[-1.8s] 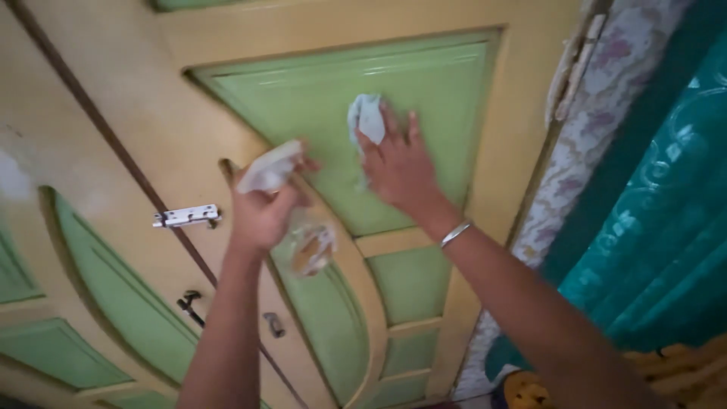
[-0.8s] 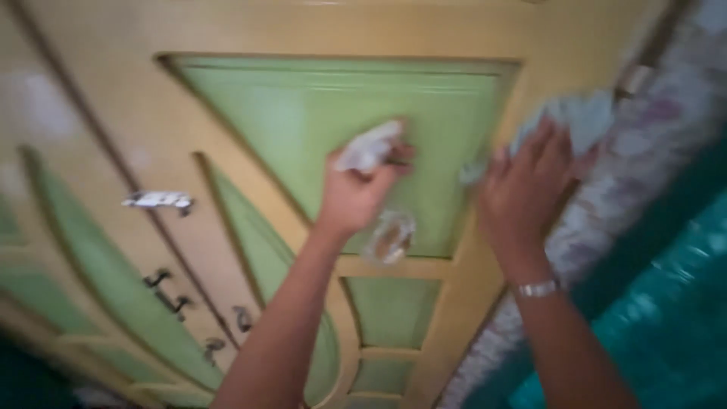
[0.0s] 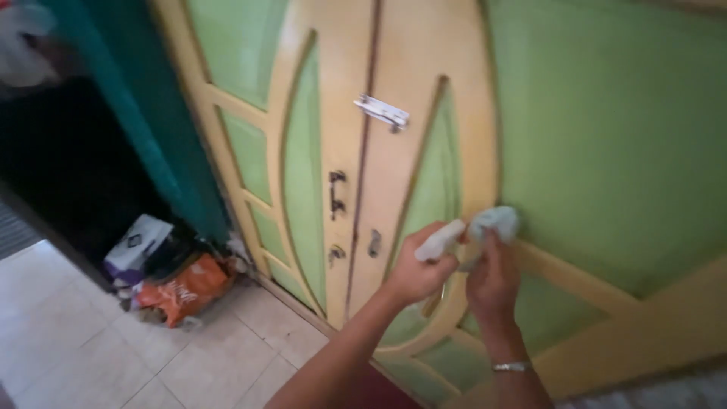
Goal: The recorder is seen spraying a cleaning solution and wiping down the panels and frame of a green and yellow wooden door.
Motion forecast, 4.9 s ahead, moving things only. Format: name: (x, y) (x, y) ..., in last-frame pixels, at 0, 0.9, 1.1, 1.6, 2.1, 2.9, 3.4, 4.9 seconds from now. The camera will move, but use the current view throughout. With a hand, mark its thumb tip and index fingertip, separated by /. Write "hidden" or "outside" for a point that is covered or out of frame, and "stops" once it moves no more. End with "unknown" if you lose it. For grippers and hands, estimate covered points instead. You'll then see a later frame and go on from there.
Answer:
clear spray bottle with white trigger head: (435, 267) (337, 234) (353, 252) (387, 245) (428, 257) (437, 299) (429, 286) (467, 301)
light blue cloth: (494, 224) (469, 204) (426, 241) (400, 196) (410, 193) (411, 182) (411, 177) (487, 178)
left hand: (449, 258)/(463, 235) (340, 229)/(359, 200) (359, 252)/(378, 234) (393, 219)/(404, 198) (402, 227)/(411, 184) (400, 183)/(392, 163) (398, 177)/(398, 166) (479, 180)/(483, 153)
right hand: (483, 255)/(487, 226) (478, 220)/(487, 206) (441, 247)/(444, 235) (413, 250)/(426, 237) (406, 253)/(433, 232) (424, 269)/(458, 227) (417, 262)/(437, 227) (462, 279)/(488, 249)

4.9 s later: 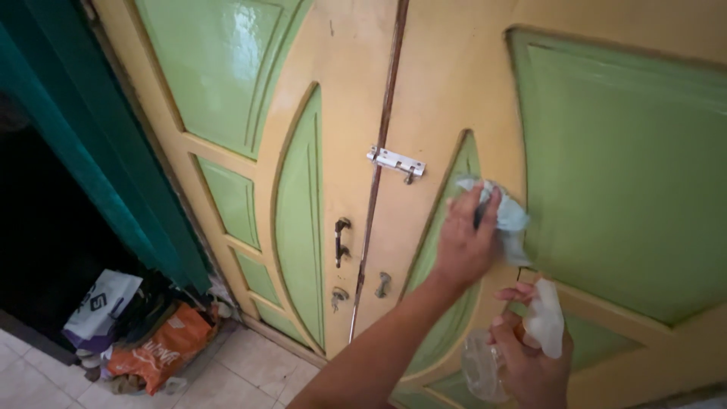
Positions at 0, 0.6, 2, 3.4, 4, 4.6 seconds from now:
clear spray bottle with white trigger head: (509, 345) (488, 342) (476, 340) (446, 331) (395, 269) (321, 223)
light blue cloth: (501, 214) (472, 161) (462, 165) (448, 266) (428, 253) (411, 200)
left hand: (492, 216)/(495, 190) (457, 167)/(453, 130) (448, 177)/(448, 164) (440, 283)/(431, 270) (392, 302)/(391, 251) (335, 229)/(341, 215)
right hand: (499, 322)/(519, 287) (478, 319)/(498, 284) (466, 316)/(485, 283) (435, 317)/(458, 271) (400, 272)/(420, 243) (410, 212)/(408, 209)

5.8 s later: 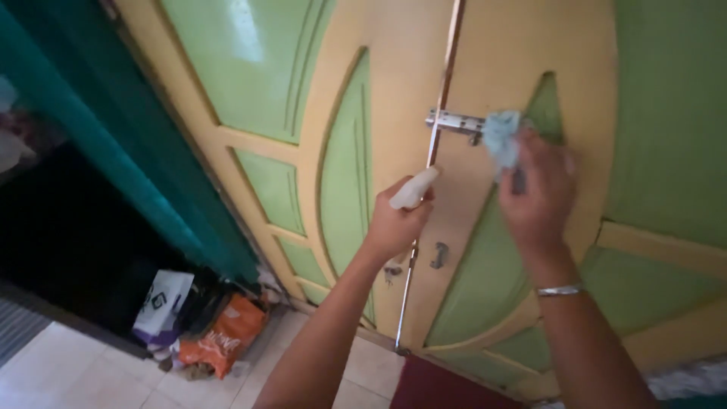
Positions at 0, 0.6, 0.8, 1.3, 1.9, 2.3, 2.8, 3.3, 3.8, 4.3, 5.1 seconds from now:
clear spray bottle with white trigger head: (407, 210) (388, 214) (386, 216) (381, 211) (390, 224) (397, 222) (389, 223) (377, 234) (335, 228) (320, 213) (329, 213)
light blue cloth: (503, 139) (459, 168) (442, 198) (436, 220) (432, 242) (458, 189) (459, 193) (439, 196) (380, 191) (365, 181) (362, 147)
left hand: (429, 204)/(429, 195) (404, 207)/(412, 184) (399, 215)/(411, 194) (395, 219)/(401, 196) (401, 226)/(412, 202) (408, 225)/(418, 201) (403, 220)/(409, 199) (393, 223)/(394, 200) (349, 223)/(351, 202) (336, 208)/(337, 189) (342, 207)/(342, 190)
right hand: (511, 168)/(516, 141) (462, 190)/(450, 171) (441, 218)/(431, 202) (429, 236)/(427, 222) (433, 246)/(435, 240) (450, 210)/(442, 192) (449, 210)/(446, 193) (439, 205)/(436, 203) (370, 196)/(368, 191) (361, 189)/(356, 184) (366, 152)/(354, 147)

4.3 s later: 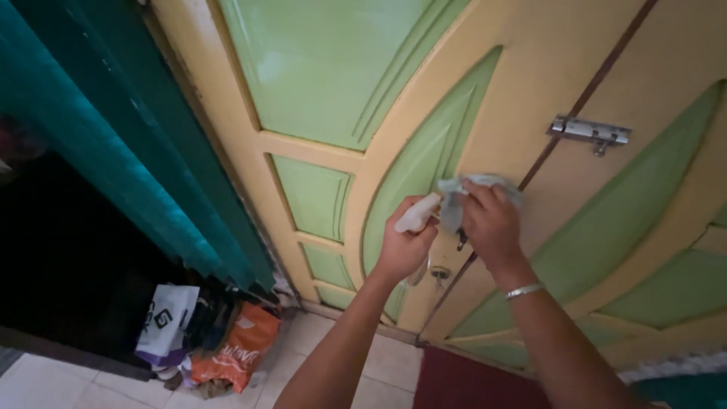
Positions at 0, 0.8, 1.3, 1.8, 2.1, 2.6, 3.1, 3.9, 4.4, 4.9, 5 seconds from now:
clear spray bottle with white trigger head: (416, 232) (423, 230) (412, 234) (432, 242) (443, 227) (500, 198) (493, 237) (505, 236) (525, 262) (523, 270) (528, 275)
light blue cloth: (471, 193) (481, 158) (461, 185) (476, 188) (457, 184) (465, 176) (384, 157) (382, 120) (450, 155) (503, 78) (499, 86)
left hand: (434, 225)/(435, 203) (439, 223)/(438, 204) (422, 222)/(425, 191) (437, 223)/(443, 169) (454, 203)/(453, 167) (482, 211)/(455, 155) (402, 170)/(385, 150) (415, 150)/(398, 105) (454, 181)/(452, 159) (489, 116)/(498, 90) (484, 130)/(494, 102)
right hand: (465, 202)/(461, 198) (484, 163)/(474, 158) (485, 182)/(485, 169) (494, 184)/(490, 174) (468, 207)/(472, 167) (495, 212)/(487, 173) (488, 214)/(491, 179) (502, 198)/(511, 183) (523, 237)/(533, 207) (524, 244)/(536, 218) (530, 247)/(541, 218)

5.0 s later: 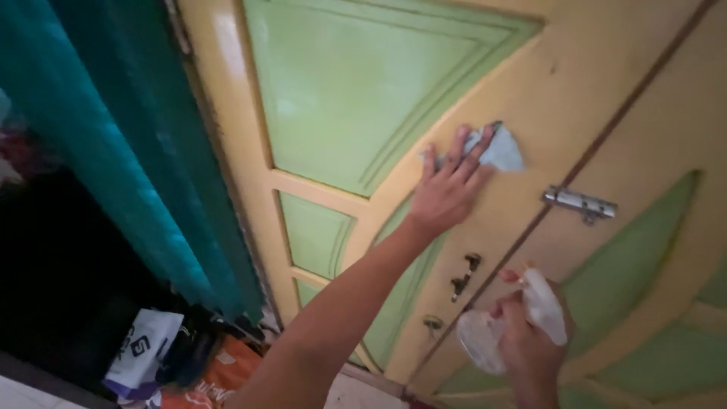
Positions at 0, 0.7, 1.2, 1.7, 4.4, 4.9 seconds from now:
clear spray bottle with white trigger head: (508, 325) (503, 326) (525, 274) (569, 154) hidden hidden
light blue cloth: (491, 148) (463, 153) (478, 106) (389, 179) (247, 33) (217, 76)
left hand: (475, 185)/(486, 161) (449, 166)/(457, 137) (477, 137)/(473, 85) (392, 192)/(391, 162) (272, 61)/(231, 20) (214, 83)/(224, 66)
right hand: (511, 298)/(522, 272) (506, 298)/(515, 274) (522, 244)/(515, 228) (611, 100)/(584, 88) unknown

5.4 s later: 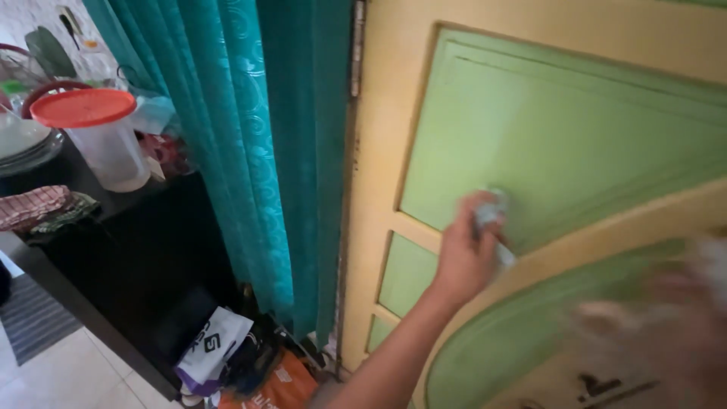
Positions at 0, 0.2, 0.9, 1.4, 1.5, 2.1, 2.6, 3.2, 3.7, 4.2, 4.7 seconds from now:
clear spray bottle with white trigger head: (647, 324) (570, 308) (460, 208) (373, 181) (350, 173) (305, 156) (317, 142) (315, 151) stops
light blue cloth: (492, 219) (540, 228) (443, 153) (378, 136) (361, 128) (366, 35) (352, 58) (344, 83) (341, 64) outside (345, 78)
left hand: (493, 223)/(486, 201) (526, 283)/(548, 258) (483, 209)/(470, 198) (388, 187)/(388, 170) (366, 185)/(364, 169) (312, 165)/(314, 160) (329, 147)/(332, 136) (327, 151)/(333, 134) (330, 152)/(332, 141) stops
right hand: (664, 280)/(663, 273) (587, 277)/(607, 261) unknown

